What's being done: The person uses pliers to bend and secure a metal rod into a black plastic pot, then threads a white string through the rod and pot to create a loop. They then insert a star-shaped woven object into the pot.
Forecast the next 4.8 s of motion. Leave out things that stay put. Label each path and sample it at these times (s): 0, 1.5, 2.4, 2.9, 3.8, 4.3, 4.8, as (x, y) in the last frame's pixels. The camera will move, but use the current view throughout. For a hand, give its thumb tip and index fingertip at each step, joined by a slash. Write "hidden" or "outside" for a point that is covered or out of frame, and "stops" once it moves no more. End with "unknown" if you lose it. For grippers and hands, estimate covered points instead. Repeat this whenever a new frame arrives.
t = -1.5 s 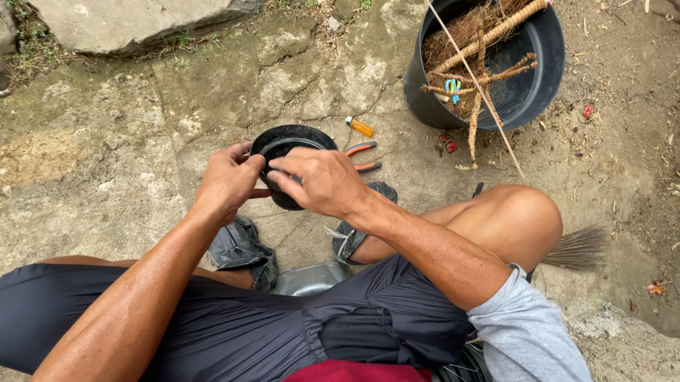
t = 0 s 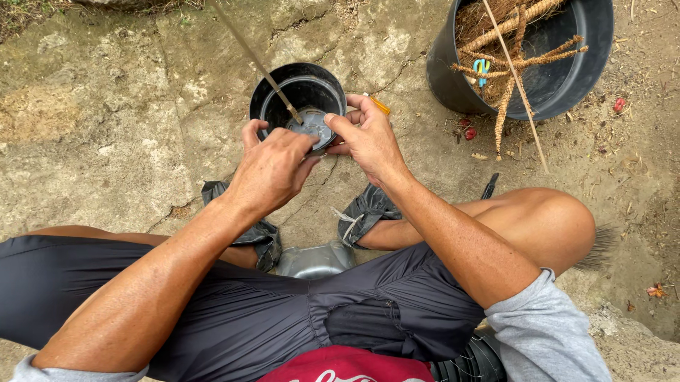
small black plastic pot: (299, 108) (217, 13) (221, 52) (219, 51) (225, 64) stops
long flexible bamboo strip: (255, 60) outside outside outside outside outside outside
thin silver wire: hidden hidden (236, 50) (241, 58) (252, 69) (251, 74) (256, 78)
left hand: (317, 161)/(313, 139) (233, 59)/(238, 46) (187, 74)/(186, 28) (192, 76)/(189, 30) (201, 87)/(195, 42) (198, 90)/(194, 44) (205, 92)/(198, 47)
right hand: (329, 116)/(336, 97) (316, 39)/(314, 25) (276, 77)/(263, 56) (276, 72)/(265, 57) (288, 83)/(275, 67) (285, 82)/(272, 70) (292, 88)/(277, 76)

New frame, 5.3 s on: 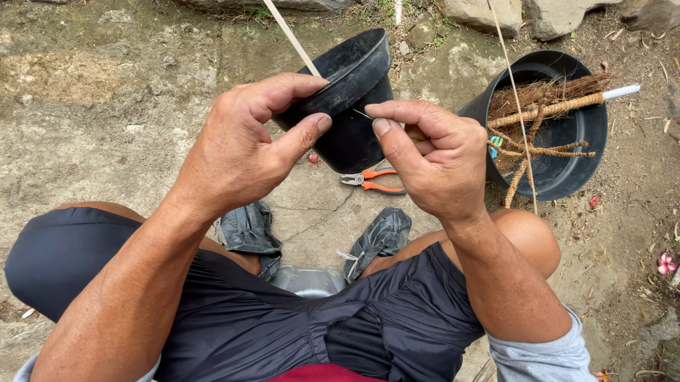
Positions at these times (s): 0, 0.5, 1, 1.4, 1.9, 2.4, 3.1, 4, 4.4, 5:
small black plastic pot: (342, 102) (339, 87) (336, 82) (326, 71) (325, 67) (327, 65) (312, 39) (341, 87) (351, 86) (397, 93)
long flexible bamboo strip: (292, 37) (198, 43) (239, 48) (270, 50) (278, 45) (296, 48) (286, 6) outside outside (445, 32)
thin silver wire: (361, 114) (351, 103) (353, 105) (355, 107) (350, 103) (346, 93) (341, 78) hidden hidden (202, 177)
left hand: (323, 123)/(328, 90) (331, 124)/(330, 102) (333, 130)/(335, 107) (333, 128)/(335, 106) (329, 123)/(332, 101) (338, 133)/(342, 113) (326, 118)/(343, 104) (332, 166)/(342, 164) (328, 163)/(345, 156) (329, 159)/(354, 144)
right hand: (383, 123)/(375, 109) (364, 115)/(365, 103) (359, 116)/(360, 104) (357, 118)/(364, 106) (359, 120)/(358, 103) (359, 122)/(362, 114) (379, 110)/(383, 92) (348, 138)/(352, 135) (351, 136)/(350, 127) (374, 150)/(376, 136)

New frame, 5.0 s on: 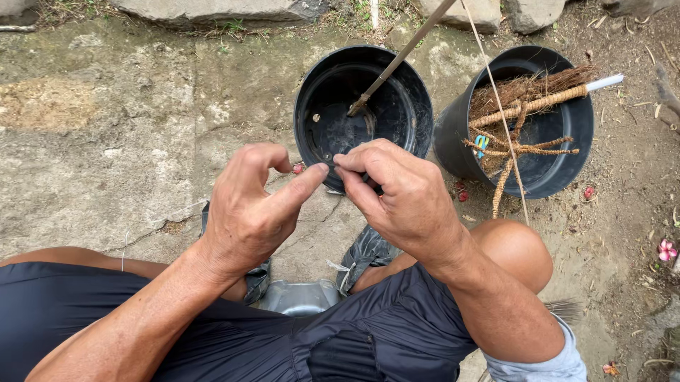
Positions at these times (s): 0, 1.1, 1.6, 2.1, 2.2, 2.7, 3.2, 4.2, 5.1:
small black plastic pot: (362, 115) (361, 136) (358, 133) (364, 133) (365, 135) stops
long flexible bamboo strip: (406, 51) (488, 131) (467, 144) (486, 152) (478, 150) (459, 141) (456, 141) (456, 138) (449, 136)
thin silver wire: (159, 221) (151, 206) (142, 175) (148, 184) (155, 172) (182, 151) (231, 143) (253, 129) (218, 136)
left hand: (300, 185)/(321, 171) (306, 161)/(308, 145) (300, 162)/(298, 137) (308, 165)/(305, 140) (308, 166)/(305, 143) (305, 171)/(300, 145) (309, 172)/(304, 146) stops
right hand: (343, 175)/(343, 161) (327, 166)/(325, 163) (326, 165)/(324, 161) (330, 172)/(327, 160) (331, 172)/(332, 164) (330, 173)/(329, 170) (334, 181)/(326, 177) (334, 183)/(329, 181) (325, 176)/(319, 169)

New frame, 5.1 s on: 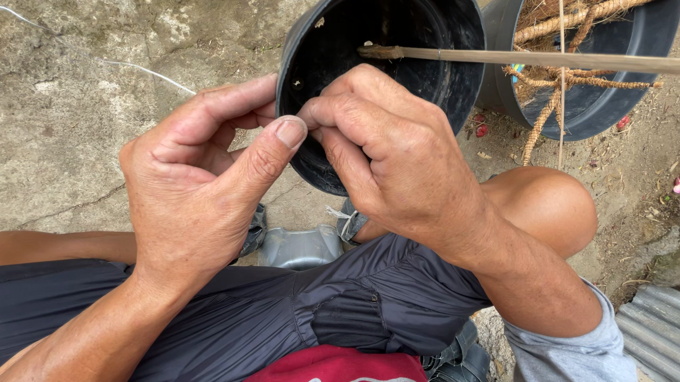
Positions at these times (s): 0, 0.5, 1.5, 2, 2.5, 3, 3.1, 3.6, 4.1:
small black plastic pot: (380, 66) (368, 64) (317, 86) (320, 85) (345, 62) (359, 45) (360, 43) (356, 43) (359, 35)
long flexible bamboo strip: (531, 58) (528, 33) (580, 45) (505, 6) (464, 4) outside (454, 0) (441, 1) outside
thin silver wire: (122, 64) (103, 103) (155, 94) (67, 138) (77, 124) (78, 119) (78, 119) (144, 82) (101, 91)
left hand: (296, 126)/(279, 74) (284, 123)/(284, 80) (291, 122)/(280, 103) (294, 121)/(288, 118) (290, 122)/(294, 119) (297, 115)/(303, 119) (297, 117)/(303, 118) (289, 119)/(296, 120) (284, 112)/(291, 103)
right hand: (316, 125)/(307, 116) (323, 126)/(317, 118) (312, 96)/(315, 80) (317, 85)/(298, 80) (325, 88)/(303, 85) (321, 114)/(301, 90) (321, 114)/(302, 90) (323, 121)/(304, 94) (319, 117)/(303, 86)

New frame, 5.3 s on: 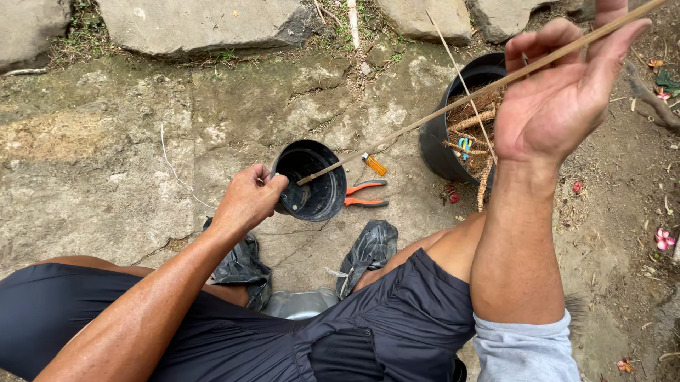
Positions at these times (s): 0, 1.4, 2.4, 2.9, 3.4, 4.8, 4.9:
small black plastic pot: (308, 180) (292, 122) (214, 59) (219, 38) (239, 37) (288, 57) (295, 61)
long flexible bamboo strip: (478, 92) (422, 84) (363, 69) (411, 11) outside outside (570, 36)
thin silver wire: (177, 178) (135, 152) (94, 210) (94, 212) (96, 192) (118, 181) (119, 183)
left hand: (282, 180)/(269, 194) (275, 139)/(257, 154) (209, 95)/(208, 106) (223, 91)/(216, 95) (236, 93)/(231, 98) (276, 122)/(268, 117) (277, 124)/(269, 120)
right hand: (628, 57)/(595, 7) (336, 262)/(355, 222) (343, 248)/(351, 199) (329, 212)/(324, 196) (321, 205)/(317, 183) (304, 195)/(305, 188) (307, 191)/(308, 184)

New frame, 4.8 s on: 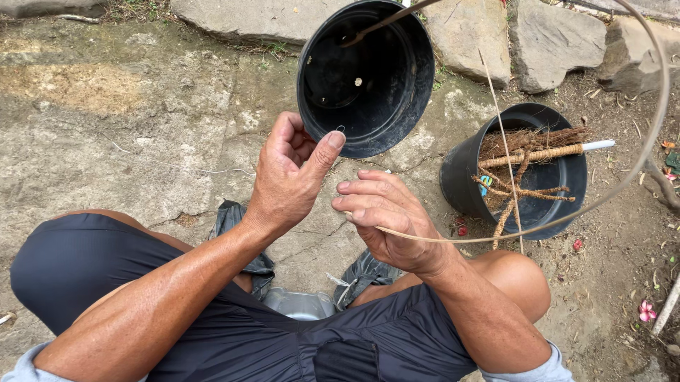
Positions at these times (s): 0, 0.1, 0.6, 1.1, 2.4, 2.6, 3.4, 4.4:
small black plastic pot: (364, 79) (369, 83) (380, 109) (390, 126) (354, 109) stops
long flexible bamboo strip: (664, 74) (674, 134) (632, 48) (548, 119) (659, 167) (663, 164) (658, 154) hidden
thin silver wire: (170, 164) (171, 167) (210, 152) (182, 143) (183, 165) stops
left hand: (337, 139)/(326, 130) (338, 140)/(326, 133) (346, 151)/(330, 149) (345, 156)/(332, 156) (323, 134)/(314, 140) stops
right hand: (347, 216)/(358, 212) (351, 212)/(362, 210) (357, 205)/(377, 197) (372, 201)/(390, 199) (410, 164)/(409, 149) stops

